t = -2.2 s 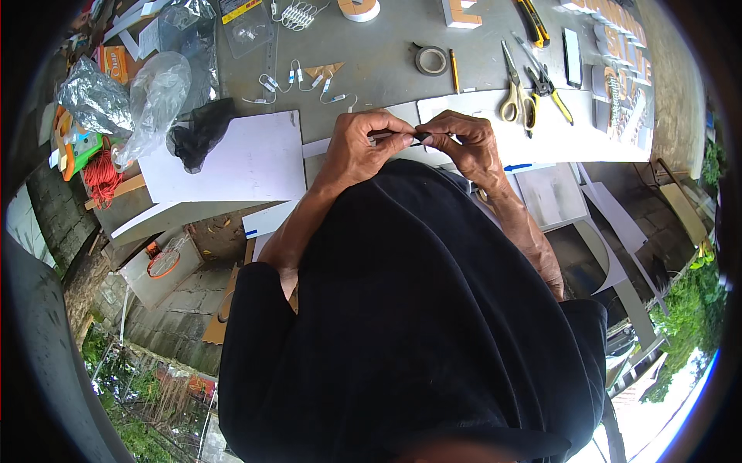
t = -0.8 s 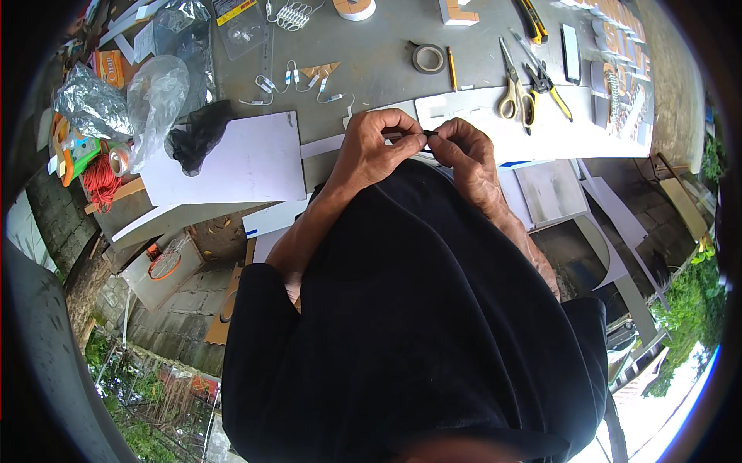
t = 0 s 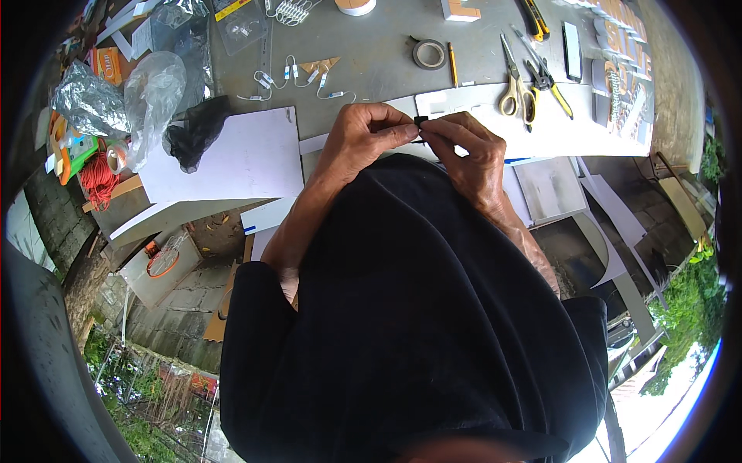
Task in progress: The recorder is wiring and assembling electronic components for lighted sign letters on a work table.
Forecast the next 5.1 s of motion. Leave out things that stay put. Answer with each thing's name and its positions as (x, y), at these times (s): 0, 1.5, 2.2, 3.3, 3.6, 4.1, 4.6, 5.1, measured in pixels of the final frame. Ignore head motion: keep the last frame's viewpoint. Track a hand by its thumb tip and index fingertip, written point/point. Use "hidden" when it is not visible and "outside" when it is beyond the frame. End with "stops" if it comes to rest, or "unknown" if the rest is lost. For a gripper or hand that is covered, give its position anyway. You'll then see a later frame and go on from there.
small piece of black electrical tape: (421, 122) (425, 136) (420, 138) (436, 138) (436, 137) (437, 139) (429, 129) (426, 130)
left hand: (415, 133)/(412, 128) (414, 134)/(411, 131) (408, 131)/(413, 132) (424, 146)/(425, 141) (426, 147)/(426, 141) (430, 147)/(426, 142) (421, 134)/(419, 133) (423, 136)/(421, 133)
right hand: (428, 136)/(427, 124) (436, 139)/(430, 128) (428, 143)/(423, 124) (437, 144)/(440, 143) (437, 143)/(443, 143) (439, 148)/(445, 149) (430, 139)/(445, 121) (438, 143)/(436, 128)

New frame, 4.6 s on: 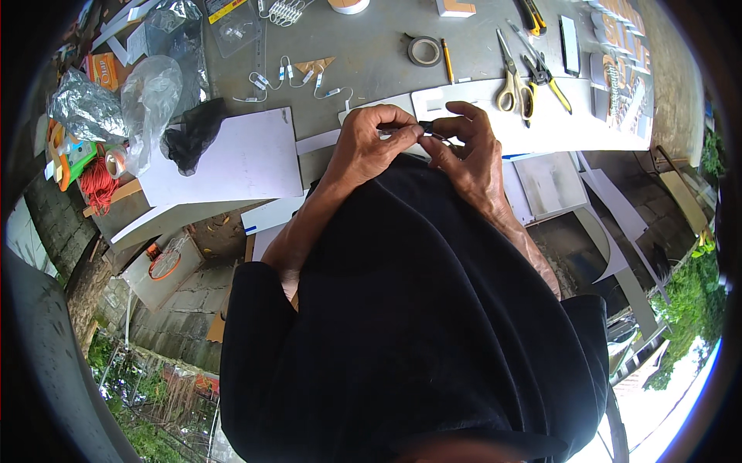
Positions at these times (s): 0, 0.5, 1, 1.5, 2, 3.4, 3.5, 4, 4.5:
small piece of black electrical tape: (425, 126) (422, 128) (423, 138) (424, 138) (420, 144) (417, 140) (417, 138) (425, 141) (423, 142)
right hand: (426, 137)/(441, 118) (434, 140)/(432, 125) (435, 143)/(430, 133) (434, 141)/(435, 134) (436, 147)/(430, 125) (425, 148)/(425, 135) (426, 146)/(427, 134) (431, 142)/(432, 142) (431, 146)/(427, 146)

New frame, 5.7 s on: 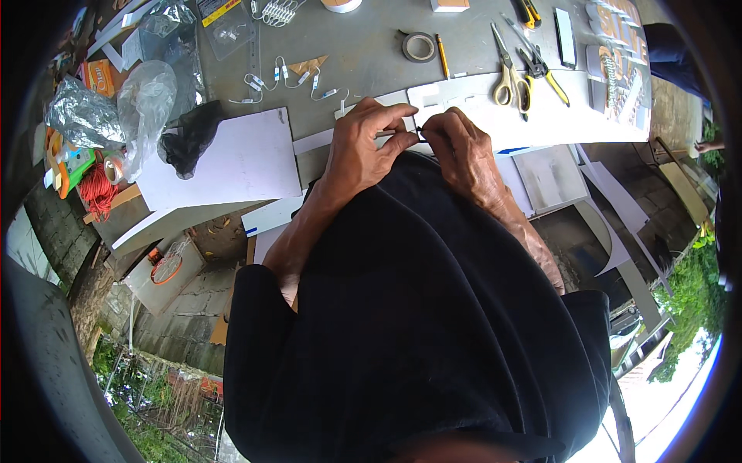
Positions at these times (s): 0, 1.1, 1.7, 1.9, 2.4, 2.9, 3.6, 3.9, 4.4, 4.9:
white LED module string with wires: (343, 103) (348, 98) (338, 98) (401, 96) (408, 91) (394, 85) (401, 69) (454, 35) (425, 59) (437, 65)
small piece of black electrical tape: (419, 133) (415, 130) (423, 115) (439, 93) (460, 81) (480, 57) (506, 27) (514, 23) (520, 54) (495, 73)
left hand: (413, 136)/(413, 122) (404, 129)/(404, 126) (419, 122)/(414, 108) (396, 117)/(403, 84) (409, 106)/(411, 67) (351, 108)/(351, 91) (648, 295)/(664, 300) (442, 12)/outside (404, 11)/(400, 1) (411, 112)/(401, 89)
right hand: (428, 135)/(430, 129) (420, 136)/(423, 135) (431, 119)/(433, 117) (447, 89)/(437, 97) (484, 80)/(477, 68) (530, 52)/(520, 44) (536, 28)/(524, 18) (543, 25)/(531, 13) (544, 56)/(535, 48) (523, 72)/(513, 61)

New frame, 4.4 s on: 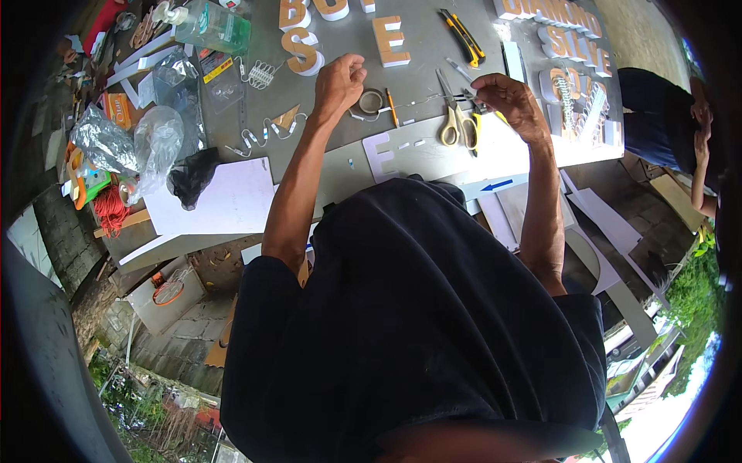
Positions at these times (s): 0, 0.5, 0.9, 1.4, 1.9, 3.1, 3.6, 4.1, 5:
white LED module string with wires: (373, 113) (368, 121) (342, 146) (343, 155) (375, 137) (382, 138) (379, 138) (382, 144) (384, 146)
small piece of black electrical tape: (458, 96) (418, 120) (379, 134) (386, 133) (400, 127) hidden hidden hidden (405, 156)
left hand: (362, 70)/(359, 61) (373, 159)/(362, 139) (334, 138)/(332, 132) (337, 176)/(331, 153) (371, 142)/(367, 132) (377, 142)/(375, 138) (376, 143)/(373, 136) (380, 146)/(378, 142) (379, 150)/(378, 146)
right hand: (480, 94)/(473, 87) (444, 114)/(434, 106) (403, 127)/(392, 123) (402, 125)/(398, 121) (418, 124)/(411, 119) (393, 136)/(391, 131) (392, 137)/(393, 135) (391, 147)/(394, 139) (423, 107)/(420, 98)

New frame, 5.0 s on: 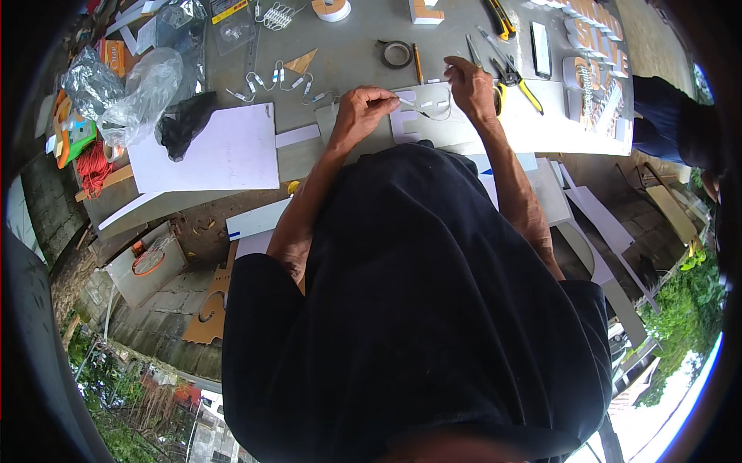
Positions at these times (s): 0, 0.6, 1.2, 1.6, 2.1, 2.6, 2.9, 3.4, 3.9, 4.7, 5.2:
right hand: (448, 67)/(445, 59) (410, 104)/(415, 101) (416, 108)/(420, 99) (418, 106)/(421, 100) (418, 105)/(420, 99) (417, 106)/(418, 99) (414, 99)/(418, 98) (407, 94)/(417, 97) (410, 103)/(410, 94) stops

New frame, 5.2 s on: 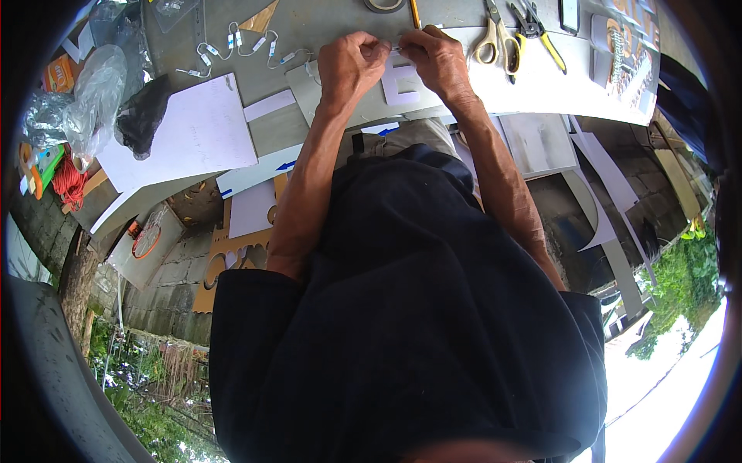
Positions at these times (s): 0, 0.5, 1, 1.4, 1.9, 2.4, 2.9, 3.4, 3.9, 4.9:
white LED module string with wires: (394, 47) (396, 48) (394, 45) (391, 40) (376, 63) (376, 65) (378, 64) (379, 60) (382, 61) (384, 71)
left hand: (390, 49)/(378, 46) (392, 49)/(380, 47) (390, 46)/(378, 47) (380, 44)/(370, 37) (375, 78)/(363, 69) (379, 76)/(373, 74) (382, 75)/(377, 73) (385, 76)/(376, 72) (390, 72)/(373, 62) (377, 51)/(389, 34)
right hand: (405, 48)/(405, 43) (407, 47)/(405, 44) (401, 44)/(410, 36) (410, 37)/(417, 33) (396, 78)/(392, 77) (382, 61)/(378, 67) (386, 60)/(382, 67) (463, 40)/(465, 38) (389, 77)/(393, 73) (401, 70)/(406, 70)

